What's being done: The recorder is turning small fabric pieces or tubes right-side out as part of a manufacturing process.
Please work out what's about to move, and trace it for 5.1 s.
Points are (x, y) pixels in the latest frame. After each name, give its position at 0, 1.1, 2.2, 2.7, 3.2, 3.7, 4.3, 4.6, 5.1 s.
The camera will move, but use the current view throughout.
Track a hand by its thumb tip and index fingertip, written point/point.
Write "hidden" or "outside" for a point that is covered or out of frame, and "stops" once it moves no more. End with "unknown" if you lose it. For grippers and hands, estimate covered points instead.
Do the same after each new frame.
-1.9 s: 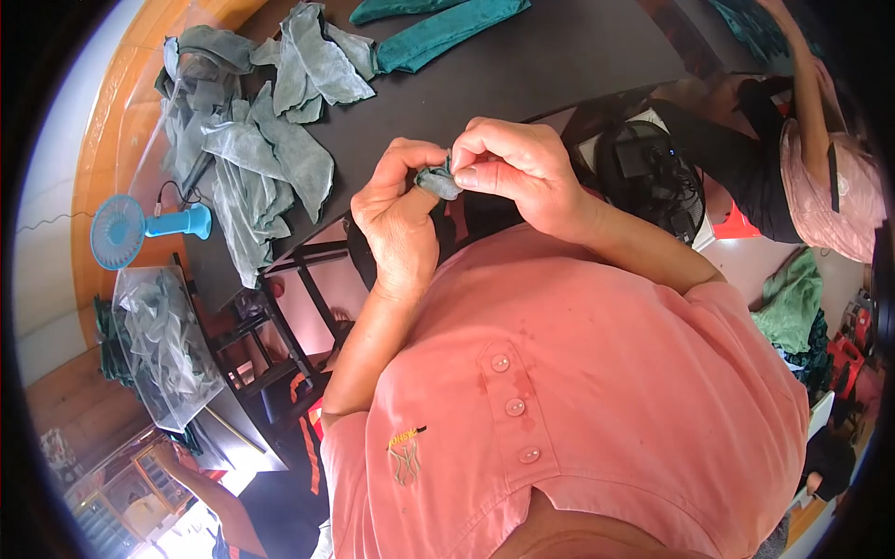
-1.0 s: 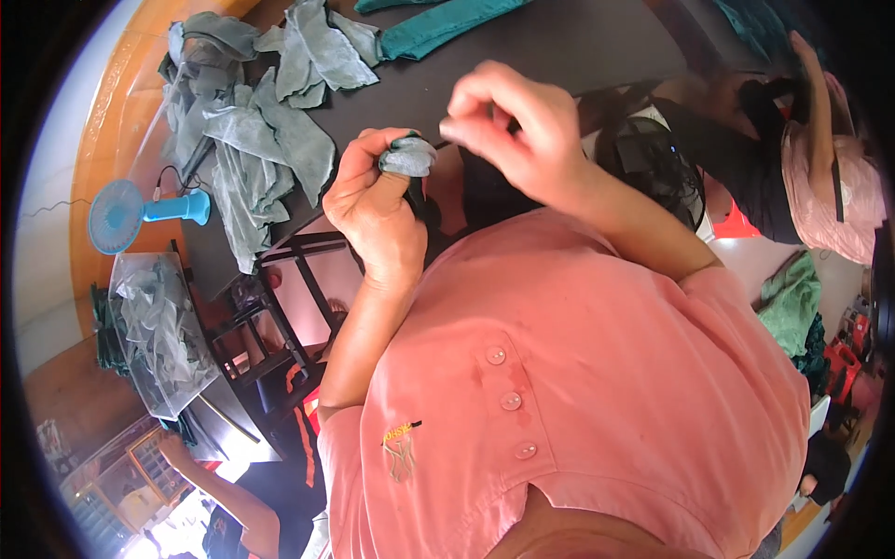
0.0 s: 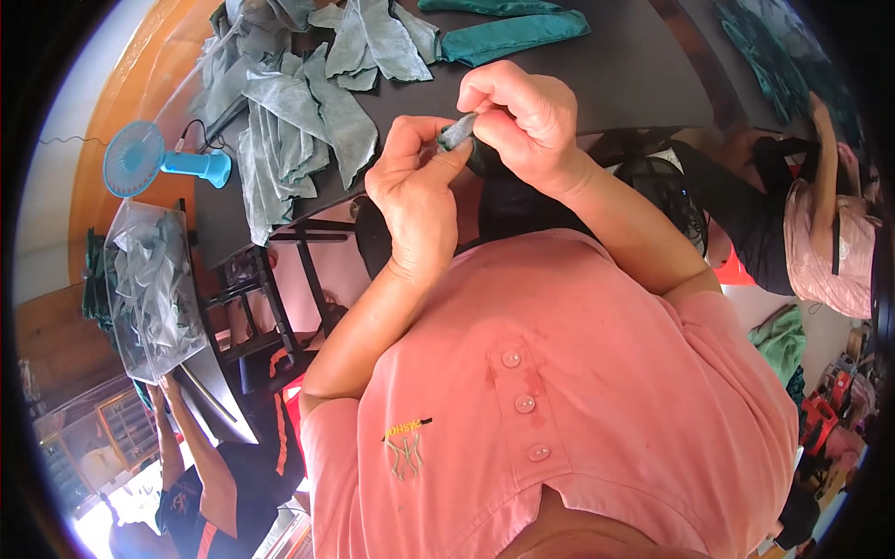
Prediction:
teal velvet fabric tube with grey reverse: (459, 136) (460, 140) (476, 139) (486, 116) (477, 158) (433, 161) (476, 82) (488, 74) (479, 43)
left hand: (462, 145)/(455, 134) (416, 141)/(476, 247) (498, 174)/(513, 190) (514, 220)/(504, 149) (413, 157)/(460, 101) (400, 155)/(423, 139) (369, 86)/(384, 65) (369, 60)/(381, 45) (369, 14)/(357, 20)
right hand: (478, 111)/(468, 100) (386, 98)/(385, 86) (571, 118)/(522, 95) (496, 109)/(497, 105) (523, 160)/(523, 145) (511, 203)/(509, 161) (566, 103)/(555, 116) (575, 114)/(593, 98) (506, 38)/(497, 8)

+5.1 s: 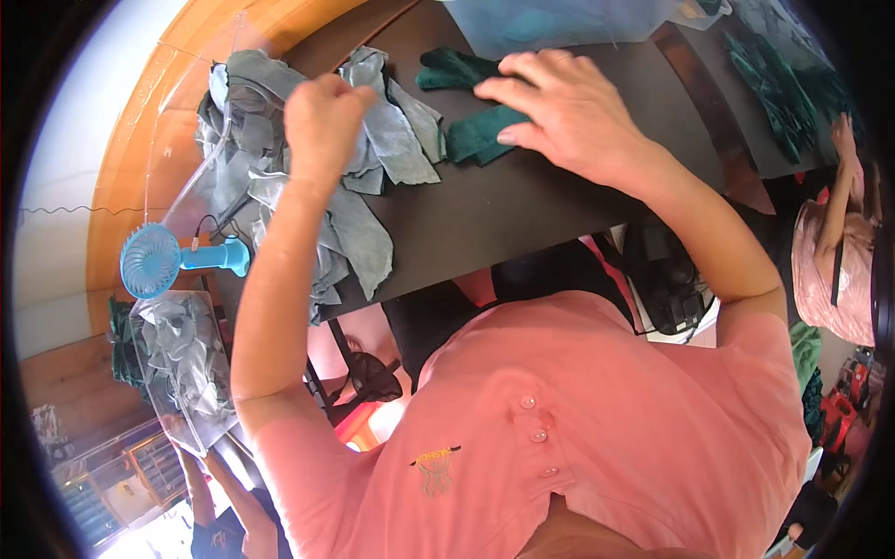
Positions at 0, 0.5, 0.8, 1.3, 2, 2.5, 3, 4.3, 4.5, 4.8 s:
teal velvet fabric tube with grey reverse: (485, 129) (526, 116) stops
teal velvet fabric tube with grey reverse: (396, 136) (391, 128) (388, 130) (420, 219) (497, 229) (501, 240) (509, 236) (501, 245) (510, 250) (507, 256)
left hand: (366, 95)/(355, 99) (381, 97)/(374, 111) (380, 95)/(371, 105) (406, 178)/(408, 183) (519, 233)/(504, 227) (493, 232)/(491, 232) (474, 224)/(479, 215) (481, 234)/(488, 224) (493, 238)/(506, 230) (480, 251)/(489, 245)
right hand: (512, 121)/(501, 85) (466, 89)/(471, 82) (440, 107)/(445, 109) (425, 195)/(433, 192) (520, 217)/(528, 219) (520, 234)/(520, 235) (522, 244)/(516, 246) (512, 240)/(520, 232) (523, 229)/(534, 230) (535, 251)/(535, 251)

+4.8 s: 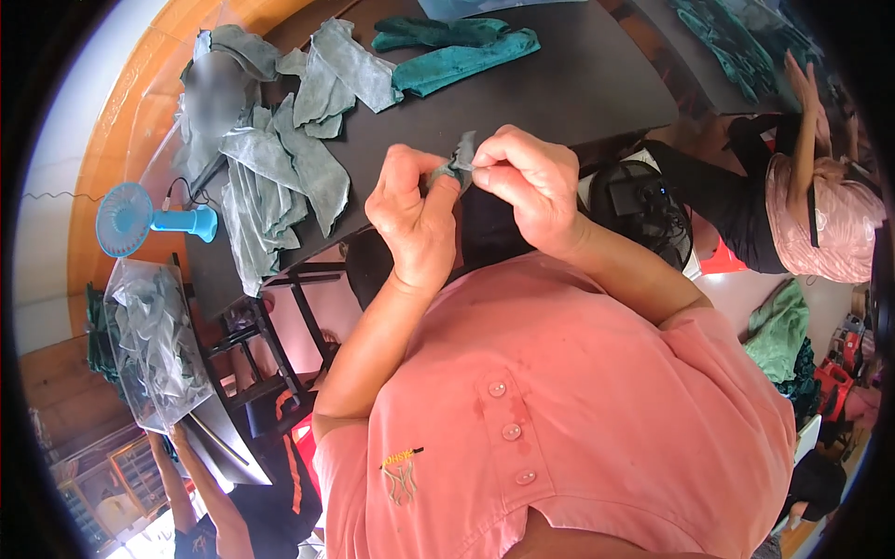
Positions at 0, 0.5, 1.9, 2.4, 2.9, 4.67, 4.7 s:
teal velvet fabric tube with grey reverse: (456, 165) (463, 191) (459, 196) (453, 196) (431, 192) (416, 241) (400, 246)
left hand: (435, 181)/(442, 171) (462, 194)/(475, 174) (458, 191)/(465, 169) (453, 191)/(459, 165) (426, 183)/(429, 166) (383, 256)/(466, 305) (357, 262)/(455, 314)
right hand: (487, 169)/(487, 168) (482, 205)/(492, 209) (496, 171)/(491, 164) (470, 166)/(479, 164) (457, 196)/(441, 176) (361, 206)/(362, 186) (370, 200)/(368, 175)

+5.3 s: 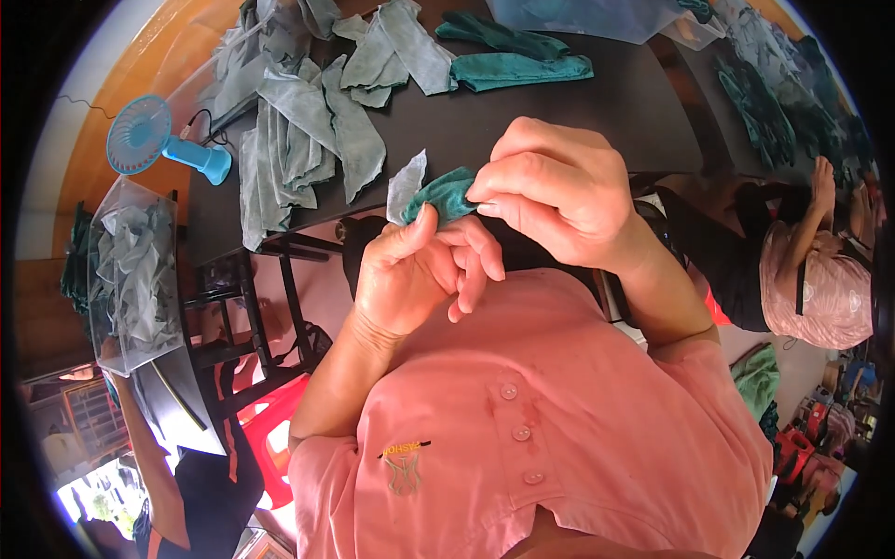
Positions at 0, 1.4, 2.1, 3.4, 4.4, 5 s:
teal velvet fabric tube with grey reverse: (436, 196) (480, 228) (477, 217) (550, 213) (535, 188) (554, 181)
left hand: (412, 197)/(486, 267) (473, 222)/(511, 281) (460, 218)/(487, 257) (540, 229)/(535, 234) (499, 205)/(508, 189) (513, 174)/(544, 165)
right hand: (492, 194)/(491, 181) (537, 240)/(529, 238) (637, 198)/(638, 223) (564, 265)/(599, 244) (568, 163)/(566, 173) (577, 159)/(583, 177)

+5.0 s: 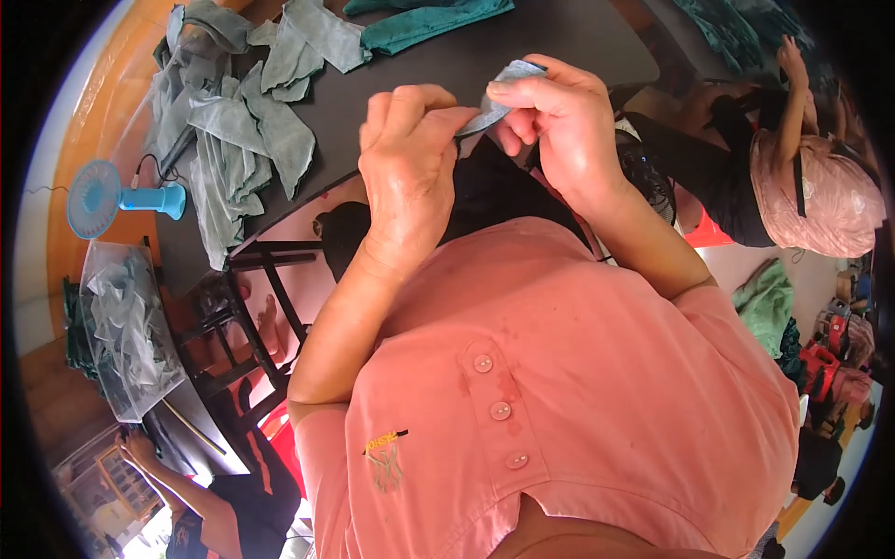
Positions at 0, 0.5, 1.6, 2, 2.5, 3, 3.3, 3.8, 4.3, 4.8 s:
teal velvet fabric tube with grey reverse: (482, 119) (436, 126) (421, 158) (407, 174) (407, 183) (422, 201) (427, 208) (388, 188) (407, 180) (423, 166)
left hand: (438, 123)/(466, 104) (427, 142)/(435, 126) (410, 174)/(422, 143) (406, 180)/(411, 154) (406, 196)/(414, 172) (415, 208)/(426, 184) (425, 208)/(433, 179) (381, 202)/(390, 173) (405, 189)/(400, 174) (421, 175)/(424, 166)
right hand: (501, 89)/(515, 106) (449, 137)/(458, 131) (434, 192)/(445, 188) (428, 166)/(432, 166) (453, 178)/(456, 171) (453, 172)/(456, 171) (452, 176)/(454, 169) (435, 183)/(433, 169) (433, 153)/(421, 147) (420, 140)/(424, 135)

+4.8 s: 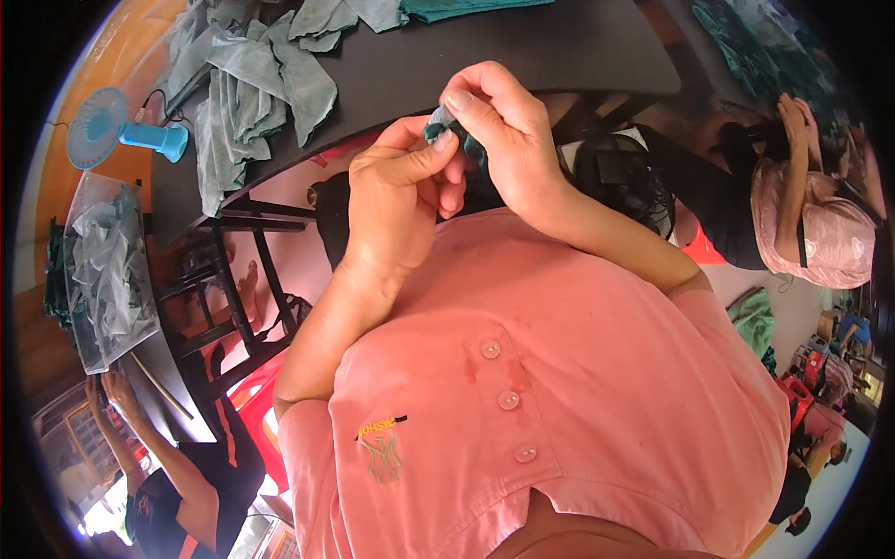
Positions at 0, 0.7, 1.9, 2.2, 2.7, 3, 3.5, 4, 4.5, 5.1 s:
teal velvet fabric tube with grey reverse: (446, 130) (398, 141) (405, 155) (417, 157) (435, 170) (410, 170) (394, 188) (403, 203) (462, 193) (507, 194)
left hand: (443, 137)/(446, 131) (351, 144)/(458, 253) (355, 145)/(437, 189) (368, 143)/(446, 196) (383, 154)/(456, 216) (416, 170)/(458, 200) (450, 207)/(455, 209) (467, 245)/(473, 222) (472, 277)/(481, 209) (365, 133)/(482, 150)
right hand: (449, 103)/(451, 101) (390, 96)/(394, 73) (454, 157)/(450, 144) (470, 150)/(464, 144) (482, 172)/(492, 168) (471, 161)/(487, 165) (455, 199)/(477, 195) (469, 223)/(468, 209) (550, 177)/(548, 174) (605, 185)/(598, 156)

